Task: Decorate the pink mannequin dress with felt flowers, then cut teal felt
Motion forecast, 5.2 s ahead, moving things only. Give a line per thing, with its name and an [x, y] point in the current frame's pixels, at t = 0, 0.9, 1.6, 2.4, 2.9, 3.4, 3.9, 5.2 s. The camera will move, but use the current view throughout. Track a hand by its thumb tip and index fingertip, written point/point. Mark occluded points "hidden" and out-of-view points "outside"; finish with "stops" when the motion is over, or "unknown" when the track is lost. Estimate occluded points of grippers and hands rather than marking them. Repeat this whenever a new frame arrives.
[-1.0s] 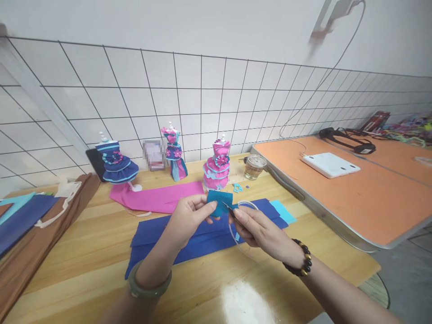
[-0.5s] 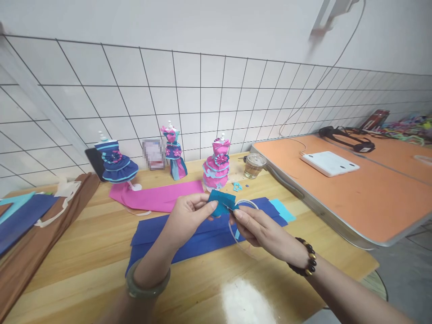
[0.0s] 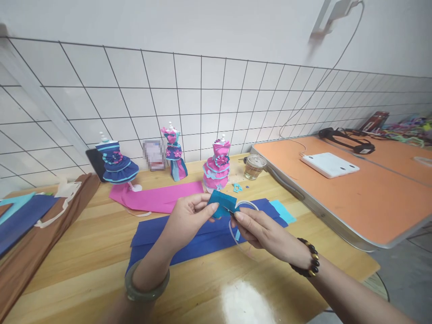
folded teal felt piece: [222, 202] [222, 204] [223, 204] [223, 202] [218, 200] [227, 207] [229, 209] [226, 214]
black thread snips: [233, 214] [232, 214] [233, 214] [235, 216] [244, 224] [252, 209] [250, 207] [246, 210]
left hand: [220, 206]/[225, 198] [220, 206]/[225, 201] [221, 206]/[226, 201] [222, 206]/[227, 201] [218, 201]/[220, 199] [226, 208]/[229, 205] [229, 211]/[232, 205] [228, 213]/[222, 209]
right hand: [236, 212]/[236, 231] [235, 214]/[237, 232] [236, 213]/[237, 231] [237, 212]/[234, 230] [243, 215]/[237, 233] [237, 215]/[235, 212] [235, 216]/[248, 223] [230, 218]/[241, 228]

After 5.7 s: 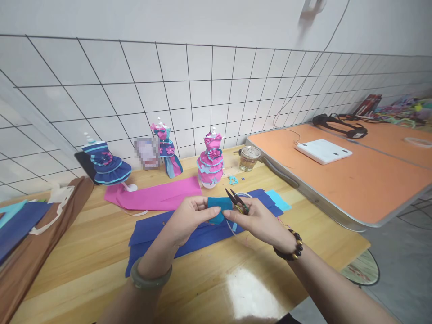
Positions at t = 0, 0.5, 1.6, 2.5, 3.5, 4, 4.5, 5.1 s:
black thread snips: [238, 202] [246, 206] [241, 224] [242, 206] [242, 229] [239, 230] [234, 227] [232, 224]
left hand: [222, 209]/[224, 208] [215, 202]/[219, 200] [216, 201]/[220, 200] [223, 207]/[228, 203] [227, 214]/[235, 212] [226, 213]/[229, 215] [223, 214]/[227, 219] [223, 214]/[226, 218]
right hand: [225, 212]/[228, 217] [230, 214]/[228, 211] [245, 219]/[234, 232] [227, 210]/[227, 211] [239, 216]/[233, 234] [234, 215]/[230, 232] stops

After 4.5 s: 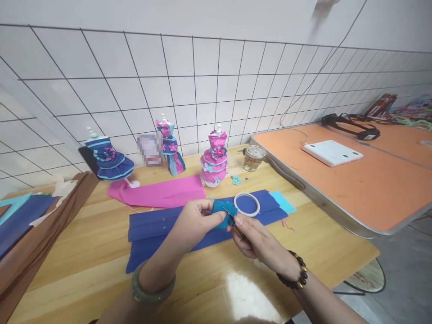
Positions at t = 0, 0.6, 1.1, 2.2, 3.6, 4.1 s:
folded teal felt piece: [225, 212] [225, 212] [224, 211] [224, 209] [224, 201] [222, 200]
black thread snips: [238, 229] [236, 226] [234, 221] [233, 220] [234, 212] [231, 210]
left hand: [227, 215]/[231, 221] [227, 215]/[230, 220] [226, 213]/[229, 217] [226, 212]/[228, 215] [229, 204]/[230, 200] [227, 205]/[228, 201]
right hand: [235, 217]/[230, 234] [234, 217]/[232, 236] [233, 216]/[231, 233] [233, 215]/[231, 233] [235, 205]/[236, 223] [232, 203]/[232, 219]

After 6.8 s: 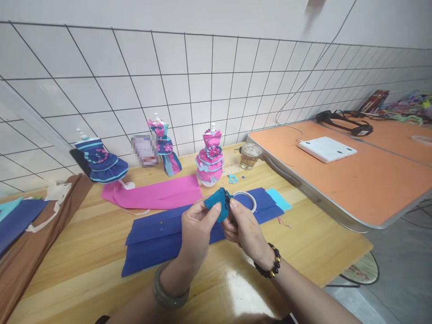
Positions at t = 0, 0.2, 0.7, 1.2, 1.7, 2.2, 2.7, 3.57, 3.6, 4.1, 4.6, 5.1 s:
black thread snips: [229, 210] [230, 209] [231, 209] [231, 209] [232, 210] [233, 209] [233, 208] [228, 210] [228, 210] [226, 210] [224, 210] [227, 220]
left hand: [221, 206]/[221, 201] [220, 205]/[221, 199] [221, 206]/[222, 200] [221, 205]/[222, 202] [222, 205]/[224, 201] [223, 207]/[225, 202] [223, 207]/[225, 202] [220, 209]/[223, 207] [220, 210]/[222, 207] [215, 211]/[218, 211] [214, 211]/[215, 211] [209, 207]/[209, 208]
right hand: [230, 201]/[232, 222] [230, 201]/[233, 223] [231, 199]/[235, 222] [231, 200]/[235, 223] [233, 201]/[237, 225] [235, 202]/[239, 227] [234, 201]/[238, 226] [232, 206]/[236, 227] [232, 206]/[235, 227] [229, 207]/[229, 225] [228, 209]/[229, 227] [230, 215]/[225, 232]

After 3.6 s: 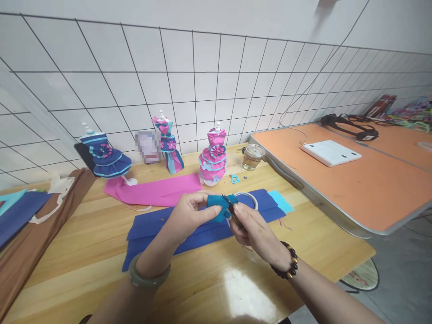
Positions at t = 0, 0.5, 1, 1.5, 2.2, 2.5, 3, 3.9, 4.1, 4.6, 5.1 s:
folded teal felt piece: [219, 205] [218, 206] [216, 206] [212, 203] [211, 221] [211, 216] [216, 200] [211, 201] [211, 200] [212, 202] [216, 198]
black thread snips: [232, 209] [229, 209] [227, 209] [229, 219] [225, 209] [228, 206] [235, 199] [228, 203] [230, 202] [233, 198] [237, 197]
left hand: [223, 208]/[226, 206] [219, 209]/[221, 210] [217, 210]/[218, 210] [212, 205]/[212, 207] [213, 226]/[212, 228] [214, 218]/[211, 221] [217, 203]/[215, 209] [214, 199]/[211, 204] [214, 198]/[211, 202] [215, 202]/[212, 207] [218, 205]/[217, 200]
right hand: [235, 206]/[238, 226] [233, 206]/[231, 224] [231, 208]/[231, 226] [233, 214]/[227, 231] [214, 227]/[230, 227] [215, 222]/[232, 225] [219, 204]/[231, 213] [212, 212]/[221, 217] [216, 210]/[227, 216] [219, 205]/[228, 211] [221, 202]/[231, 210]

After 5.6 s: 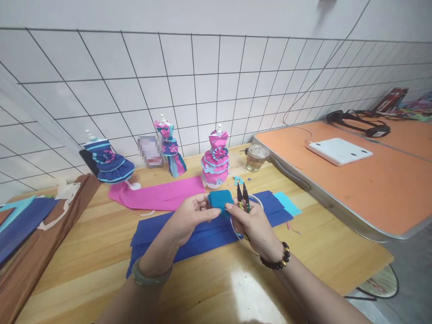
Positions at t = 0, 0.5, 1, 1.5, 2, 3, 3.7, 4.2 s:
folded teal felt piece: [221, 200] [216, 197] [200, 187] [206, 192] [199, 188] [234, 219] [241, 224] [268, 252]
black thread snips: [243, 200] [240, 199] [223, 221] [225, 218] [227, 225] [274, 251] [302, 262] [311, 244]
left hand: [222, 210]/[223, 202] [218, 202]/[220, 204] [204, 191]/[207, 187] [212, 196]/[214, 198] [204, 192]/[205, 187] [241, 223]/[240, 216] [250, 226]/[246, 219] [276, 264]/[284, 248]
right hand: [227, 203]/[235, 211] [225, 199]/[228, 205] [224, 206]/[211, 220] [224, 201]/[213, 213] [230, 216]/[221, 236] [282, 262]/[269, 264] [289, 259]/[281, 255] [284, 256]/[277, 221]

